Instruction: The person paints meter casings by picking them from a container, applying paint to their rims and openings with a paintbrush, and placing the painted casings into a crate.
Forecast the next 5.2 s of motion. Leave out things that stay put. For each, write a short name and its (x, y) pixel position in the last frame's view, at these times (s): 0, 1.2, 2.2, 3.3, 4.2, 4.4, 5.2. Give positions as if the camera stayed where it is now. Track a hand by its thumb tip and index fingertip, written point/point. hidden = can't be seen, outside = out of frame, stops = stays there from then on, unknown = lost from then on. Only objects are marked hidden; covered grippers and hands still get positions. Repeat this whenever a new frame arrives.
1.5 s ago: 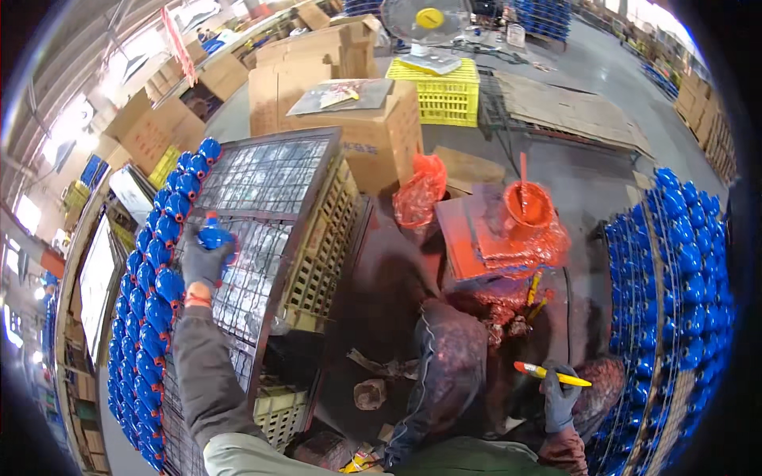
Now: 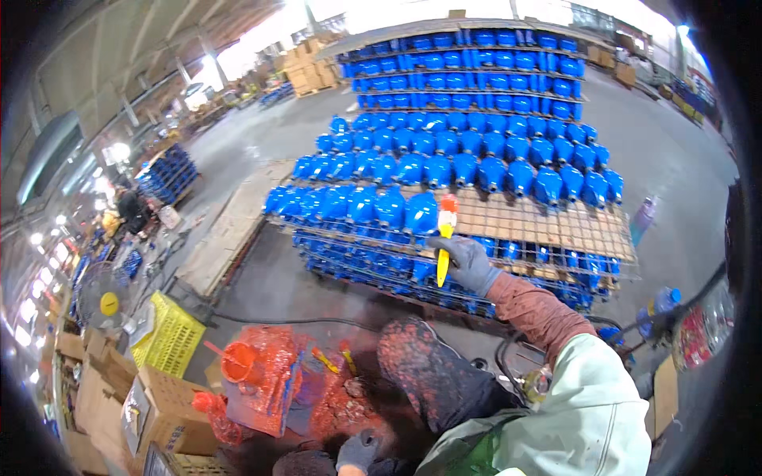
yellow-handled paintbrush: (445, 238) (337, 318) (262, 333) (272, 344) (265, 344) (264, 343) (272, 329)
blue meter casing: (421, 214) (264, 398) (205, 435) (290, 398) (283, 391) (280, 393) (304, 413)
left hand: (371, 439)/(367, 432) (243, 427)/(245, 378) (196, 463)/(189, 430) (296, 397)/(240, 390) (249, 405)/(255, 389) (234, 412)/(259, 380) (258, 390)/(302, 365)
right hand: (444, 261)/(432, 243) (336, 352)/(319, 318) (257, 334)/(260, 335) (270, 350)/(272, 341) (262, 348)/(267, 342) (263, 341)/(268, 336) (274, 316)/(265, 321)

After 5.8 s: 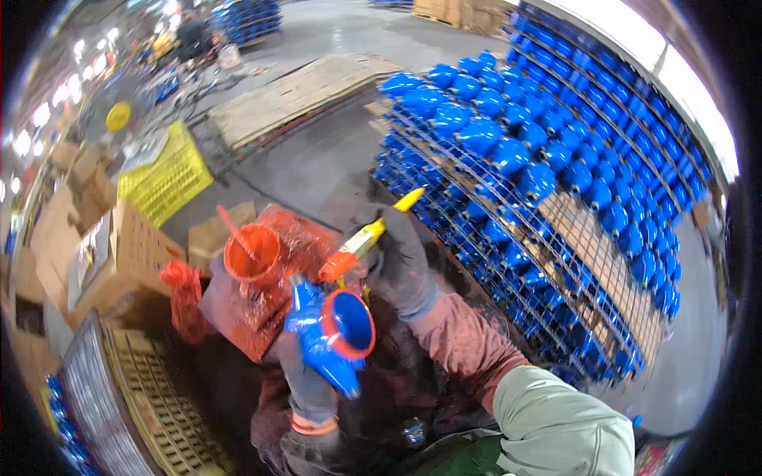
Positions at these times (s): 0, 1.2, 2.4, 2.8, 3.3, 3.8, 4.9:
yellow-handled paintbrush: (370, 234) (335, 264) (374, 249) (363, 242) (329, 249) (330, 260) (454, 354)
blue meter casing: (329, 333) (306, 333) (339, 316) (335, 335) (336, 331) (324, 311) (267, 331)
left hand: (301, 335)/(317, 306) (294, 321)/(334, 305) (352, 325)/(314, 299) (284, 326)/(326, 305) (294, 327)/(335, 301) (351, 325)/(294, 295) (229, 334)/(281, 297)
right hand: (390, 225)/(372, 219) (347, 252)/(321, 262) (351, 257)/(355, 251) (372, 229)/(359, 233) (348, 236)/(326, 256) (316, 265)/(314, 253) (463, 343)/(452, 334)

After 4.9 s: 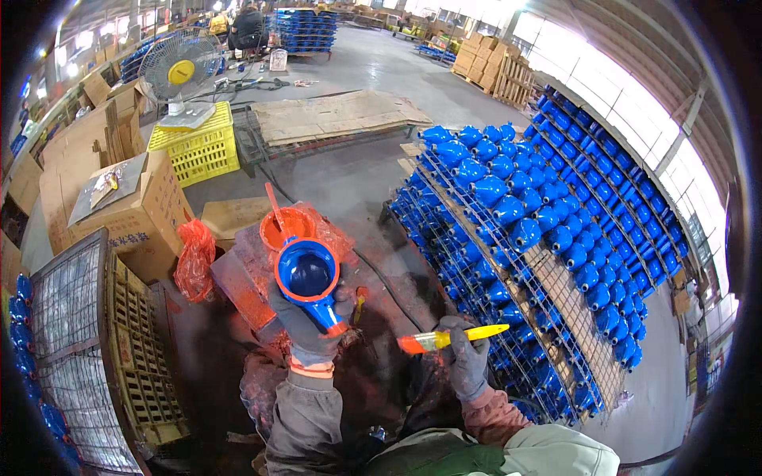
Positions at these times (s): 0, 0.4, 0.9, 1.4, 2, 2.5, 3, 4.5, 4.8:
yellow-handled paintbrush: (450, 338) (449, 347) (429, 365) (437, 303) (455, 292) (443, 286) (454, 257) (422, 293) (436, 303)
blue meter casing: (310, 281) (342, 307) (339, 306) (335, 311) (369, 311) (364, 302) (351, 294) hidden hidden
left hand: (275, 275)/(329, 257) (298, 318)/(340, 287) (305, 317)/(333, 288) (294, 302)/(344, 288) (384, 333)/(350, 289) (379, 320)/(354, 279) (323, 283)/(349, 275) (56, 366)/(37, 358) (128, 340)/(119, 310)
right hand: (459, 328)/(450, 323) (453, 352)/(441, 333) (418, 355)/(420, 344) (431, 308)/(424, 295) (467, 292)/(455, 282) (439, 280)/(438, 273) (469, 246)/(452, 247) (429, 283)/(421, 285) (459, 292)/(440, 299)

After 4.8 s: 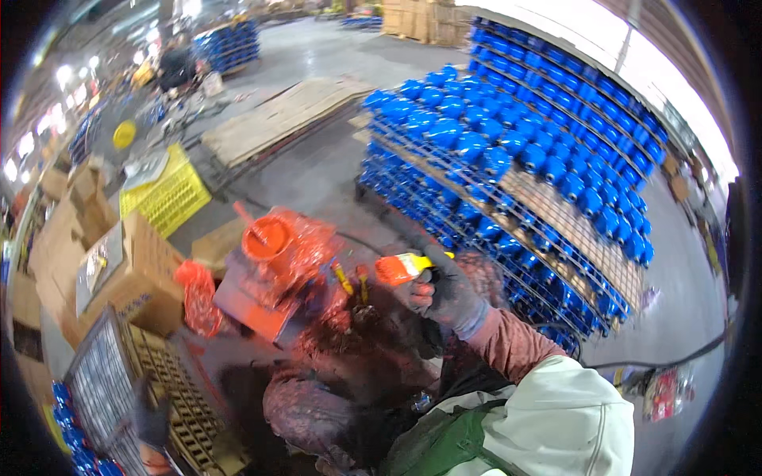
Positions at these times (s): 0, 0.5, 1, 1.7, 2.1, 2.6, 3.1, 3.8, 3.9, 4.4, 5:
yellow-handled paintbrush: (413, 264) (485, 254) (425, 320) (410, 333) (423, 325) (415, 319) (409, 342) (418, 341) (418, 340) (429, 328) (529, 243)
stained white rag: hidden hidden hidden (317, 444) (326, 424) (325, 420) (328, 382) (390, 346) (386, 342) (362, 339) (397, 378)
left hand: (164, 405)/(146, 382) (424, 360)/(416, 335) (428, 391)/(410, 379) (345, 468)/(333, 464) (312, 421)/(304, 422) (315, 421)/(313, 427) (334, 392)/(334, 381) (403, 343)/(390, 341) (396, 340)/(385, 339) (339, 319)/(343, 331) (396, 355)/(386, 357)
right hand: (432, 246)/(416, 259) (506, 246)/(489, 244) (443, 307)/(420, 315) (422, 318)/(407, 327) (431, 312)/(419, 320) (430, 305)/(414, 314) (452, 331)/(409, 332) (448, 329)/(420, 332) (448, 331)/(422, 333) (459, 324)/(435, 324) (534, 248)/(523, 237)

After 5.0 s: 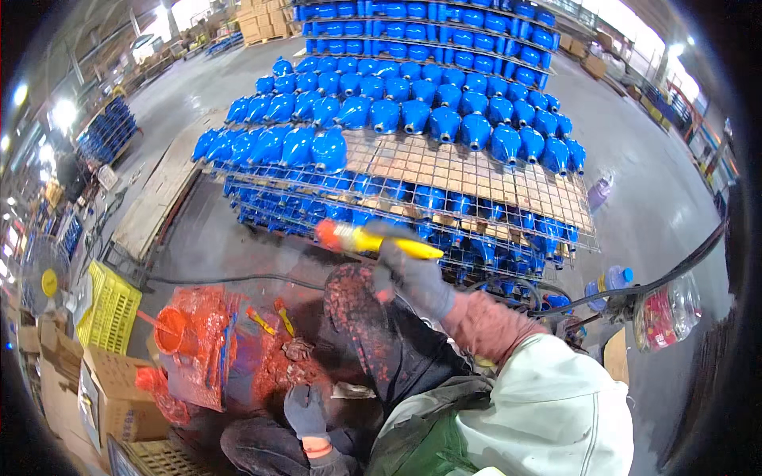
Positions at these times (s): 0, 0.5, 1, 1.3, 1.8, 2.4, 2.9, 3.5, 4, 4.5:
yellow-handled paintbrush: (376, 242) (449, 126) (438, 136) (387, 161) (229, 290) (176, 311) (197, 285) (170, 313) (175, 317) (179, 323)
blue meter casing: (445, 124) (440, 124) (428, 136) (338, 260) (147, 401) (127, 439) (124, 428) (164, 376) (171, 362) (165, 365)
left hand: (316, 388)/(310, 391) (249, 388)/(278, 355) (257, 398)/(281, 369) (327, 349)/(305, 323) (124, 419)/(124, 367) (144, 470)/(127, 437) (140, 461)/(124, 421) (214, 383)/(152, 385) (218, 373)/(158, 372) (197, 382)/(162, 375)
right hand: (383, 247)/(369, 236) (442, 153)/(436, 127) (434, 161)/(424, 147) (357, 217)/(361, 177) (229, 275)/(218, 275) (173, 317)/(175, 309) (191, 284)/(197, 286) (166, 300)/(171, 299) (177, 334)/(165, 314) (184, 333)/(170, 322)

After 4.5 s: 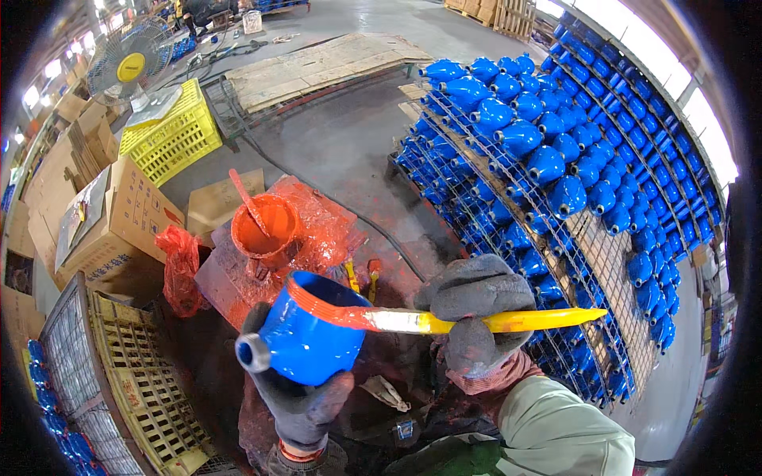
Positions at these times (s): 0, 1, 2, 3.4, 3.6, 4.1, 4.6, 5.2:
yellow-handled paintbrush: (458, 321) (399, 250) (413, 238) (403, 223) (400, 234) (415, 241) (346, 256) (431, 243)
blue meter casing: (310, 331) (326, 367) (333, 303) (350, 311) (354, 302) (362, 319) (334, 338) (355, 322)
left hand: (353, 380)/(255, 311) (299, 333)/(368, 334) (365, 322)/(297, 281) (337, 304)/(333, 283) (374, 318)/(329, 284) (370, 320)/(334, 290) (305, 327)/(357, 309) (297, 300)/(362, 285)
right hand: (440, 333)/(441, 310) (421, 237)/(392, 233) (400, 233)/(393, 223) (422, 210)/(394, 211) (380, 234)/(382, 230) (385, 241)/(394, 236) (377, 243)/(340, 252) (449, 234)/(421, 243)

